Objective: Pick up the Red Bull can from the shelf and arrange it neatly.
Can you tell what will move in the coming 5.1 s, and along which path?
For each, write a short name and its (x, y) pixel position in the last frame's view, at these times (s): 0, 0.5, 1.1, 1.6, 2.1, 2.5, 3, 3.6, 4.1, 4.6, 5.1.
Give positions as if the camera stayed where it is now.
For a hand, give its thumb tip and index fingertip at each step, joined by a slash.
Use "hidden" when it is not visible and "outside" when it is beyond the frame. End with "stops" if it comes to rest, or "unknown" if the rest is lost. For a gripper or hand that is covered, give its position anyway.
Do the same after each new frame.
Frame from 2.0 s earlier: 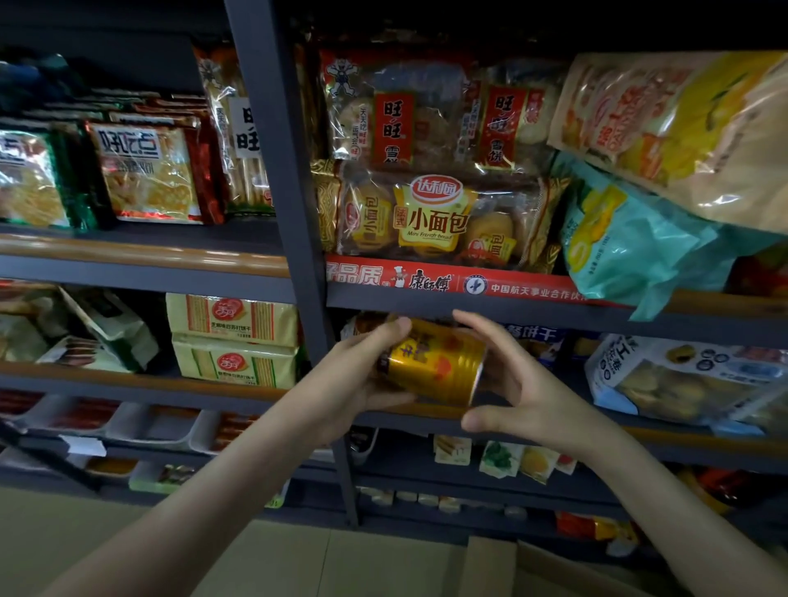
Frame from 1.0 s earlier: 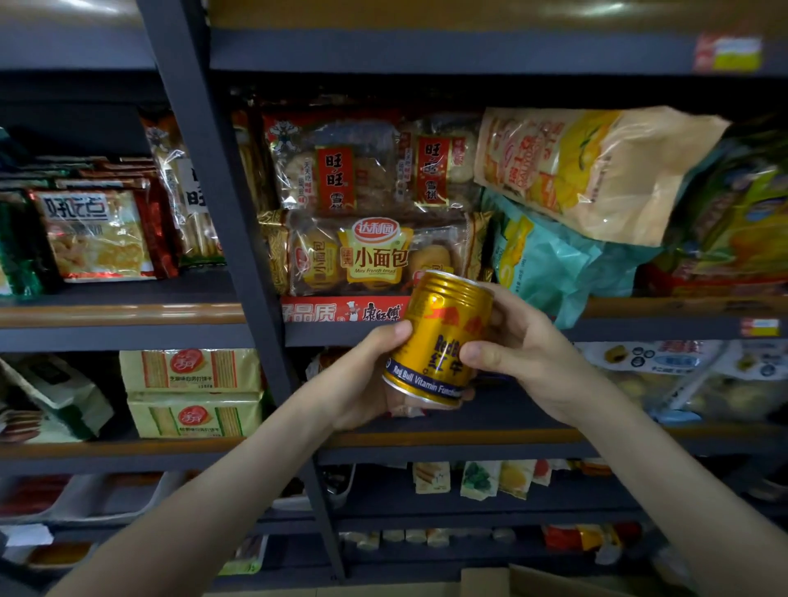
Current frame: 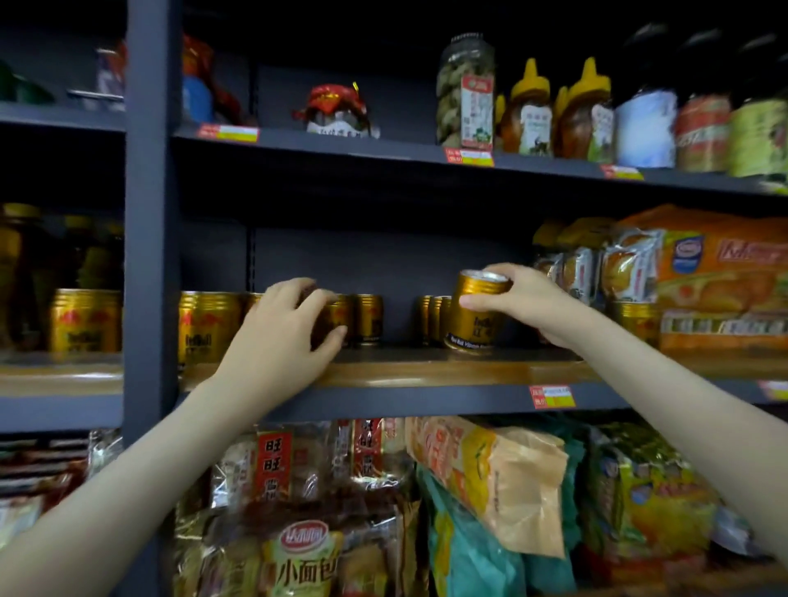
gold Red Bull can: (336, 320) (336, 320) (331, 328) (345, 293) (325, 432) outside outside outside outside outside (357, 563)
left hand: (338, 333)/(328, 298) (309, 319)/(287, 286) (299, 321)/(284, 298) (300, 319)/(287, 295) (389, 473)/(347, 407) outside outside outside outside outside outside/(363, 479)
right hand: (458, 299)/(472, 270) (440, 320)/(448, 263) (367, 305)/(333, 307) (383, 268)/(353, 270) (389, 402)/(325, 385) outside outside outside outside outside (384, 586)/(388, 473)

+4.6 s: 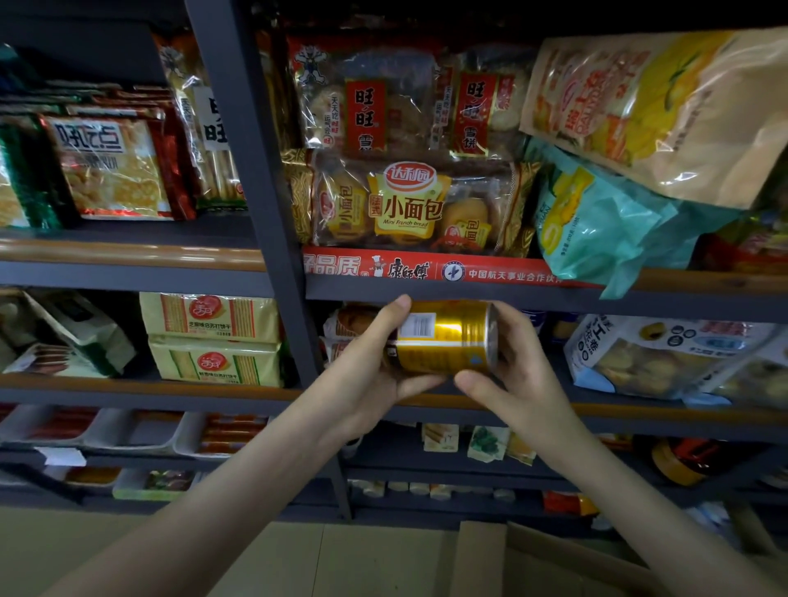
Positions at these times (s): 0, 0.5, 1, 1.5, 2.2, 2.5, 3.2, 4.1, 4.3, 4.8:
gold Red Bull can: (441, 337) (589, 34) hidden outside outside outside outside stops
gold Red Bull can: outside outside outside outside outside outside outside hidden outside (445, 230)
left hand: (416, 300)/(432, 312) (583, 158)/(538, 26) outside outside outside outside outside outside unknown
right hand: (454, 377)/(471, 307) (594, 114)/outside outside outside outside outside outside outside unknown

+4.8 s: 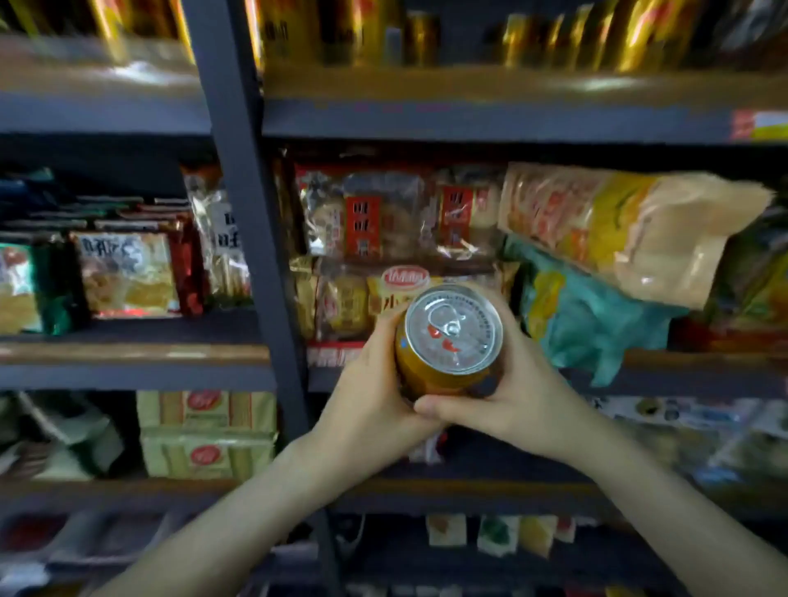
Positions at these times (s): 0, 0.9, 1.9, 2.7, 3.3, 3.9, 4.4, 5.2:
gold Red Bull can: (447, 341) (434, 524) (438, 497) (455, 477) (459, 388) outside outside (547, 29)
left hand: (474, 400)/(443, 300) (456, 575)/(427, 464) (452, 538)/(429, 455) (452, 480)/(453, 459) (465, 403)/(468, 313) outside outside outside
right hand: (409, 415)/(427, 301) (438, 472)/(415, 485) (427, 527)/(437, 455) (461, 559)/(460, 403) (463, 393)/(452, 295) outside outside (550, 25)/outside

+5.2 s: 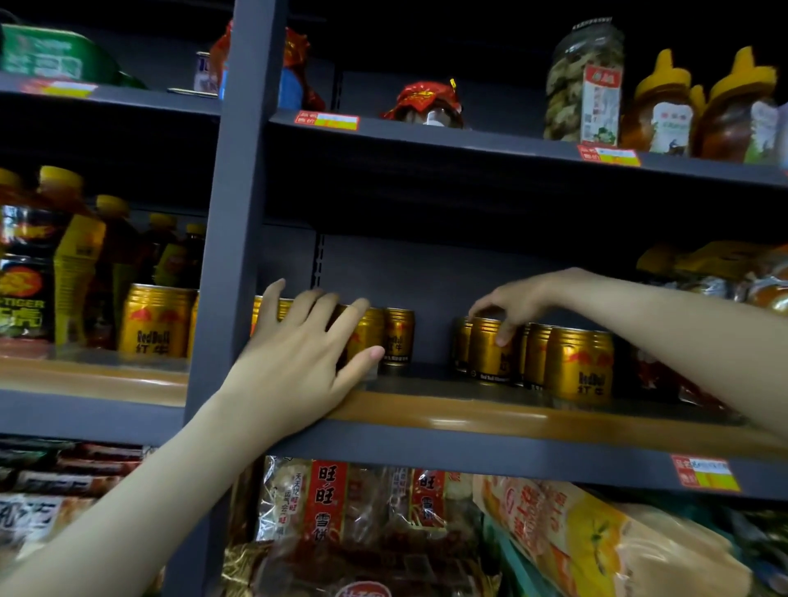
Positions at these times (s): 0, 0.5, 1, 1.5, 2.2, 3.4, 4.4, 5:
gold Red Bull can: (363, 340) (363, 340) (358, 339) (374, 318) outside outside outside outside
left hand: (370, 342)/(343, 314) (373, 342)/(344, 310) (376, 342)/(334, 293) (388, 346)/(342, 266) outside outside outside outside
right hand: (495, 341)/(467, 314) (458, 348)/(401, 298) (369, 356)/(336, 289) (382, 355)/(356, 268) outside outside outside outside

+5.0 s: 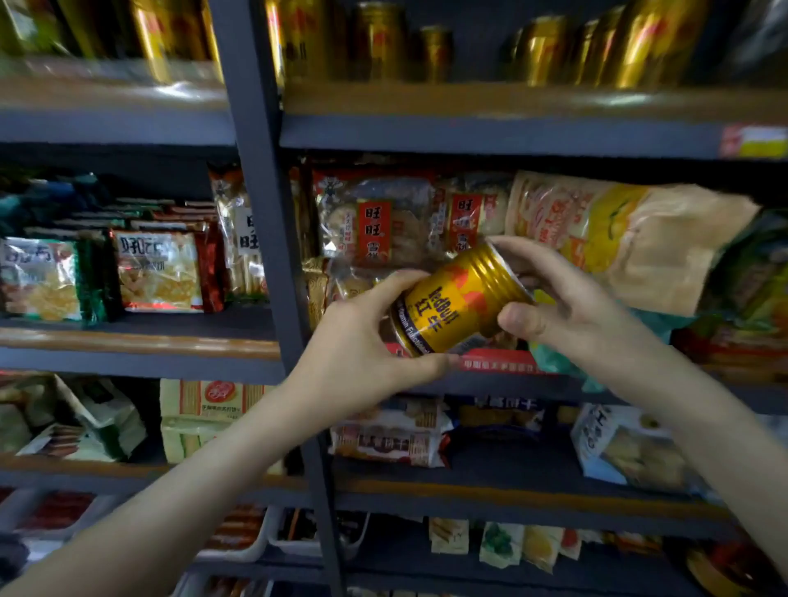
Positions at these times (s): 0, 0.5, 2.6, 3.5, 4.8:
gold Red Bull can: (458, 308) (539, 42) (568, 40) stops
gold Red Bull can: (379, 43) (379, 43) (379, 43) (401, 103) (378, 467)
left hand: (463, 366)/(440, 272) (548, 94)/outside outside (466, 176)/(390, 61) (359, 448)/(380, 440)
right hand: (514, 309)/(489, 230) outside (465, 89)/(425, 118) (456, 153)/(375, 66) (360, 528)/(370, 420)

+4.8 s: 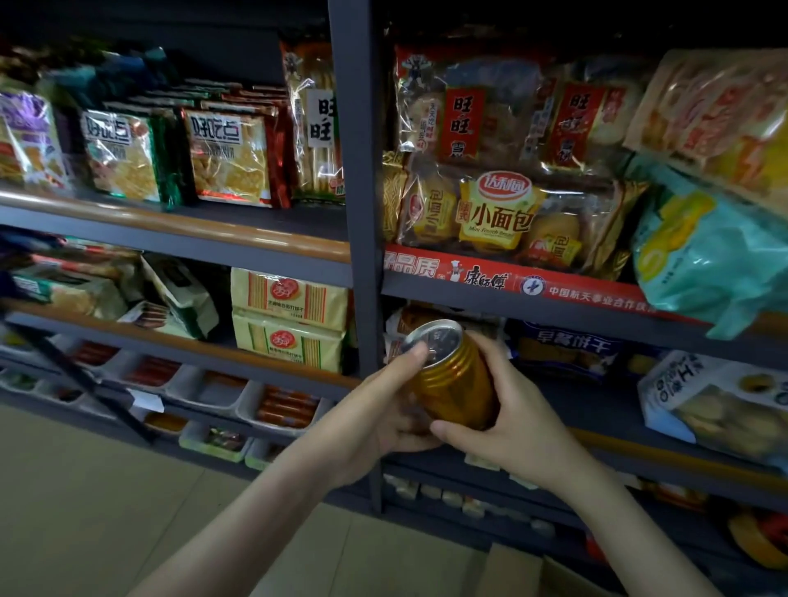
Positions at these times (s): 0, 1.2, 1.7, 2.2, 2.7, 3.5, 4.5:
gold Red Bull can: (451, 375) (459, 367) (530, 277) (653, 91) outside outside outside
left hand: (439, 352)/(452, 351) (440, 325)/(444, 331) (500, 286)/(490, 207) (670, 164)/(643, 13) outside outside outside
right hand: (426, 429)/(447, 327) (450, 412)/(465, 308) (578, 314)/(585, 215) (765, 33)/outside unknown

